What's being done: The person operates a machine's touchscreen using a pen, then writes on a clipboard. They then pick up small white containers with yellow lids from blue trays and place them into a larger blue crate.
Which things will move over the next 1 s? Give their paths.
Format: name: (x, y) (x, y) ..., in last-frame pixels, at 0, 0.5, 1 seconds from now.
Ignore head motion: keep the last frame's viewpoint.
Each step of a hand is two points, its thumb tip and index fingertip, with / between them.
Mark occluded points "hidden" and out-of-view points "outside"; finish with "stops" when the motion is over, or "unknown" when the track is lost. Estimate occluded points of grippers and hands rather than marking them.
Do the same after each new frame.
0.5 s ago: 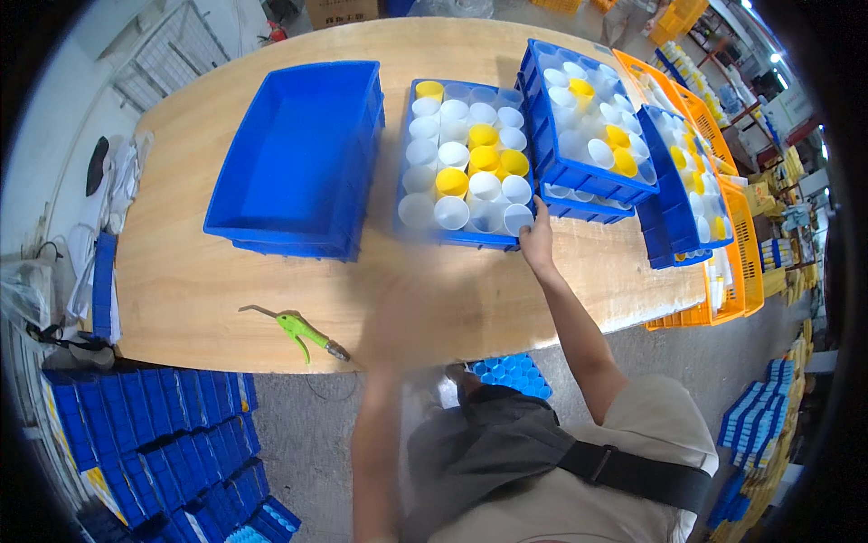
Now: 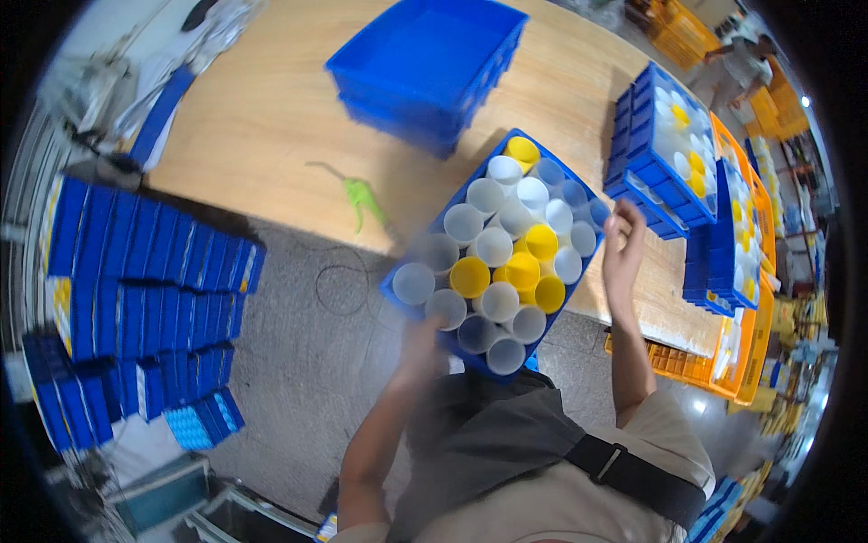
blue tray of white and yellow cups: (496, 254) (316, 415) (378, 453)
green air blow gun: (361, 198) (358, 196) (397, 461)
left hand: (441, 320)/(443, 316) (332, 505)/(320, 496) (420, 484)/(424, 482)
right hand: (608, 220)/(619, 205) (370, 205)/(382, 191) (411, 443)/(398, 427)

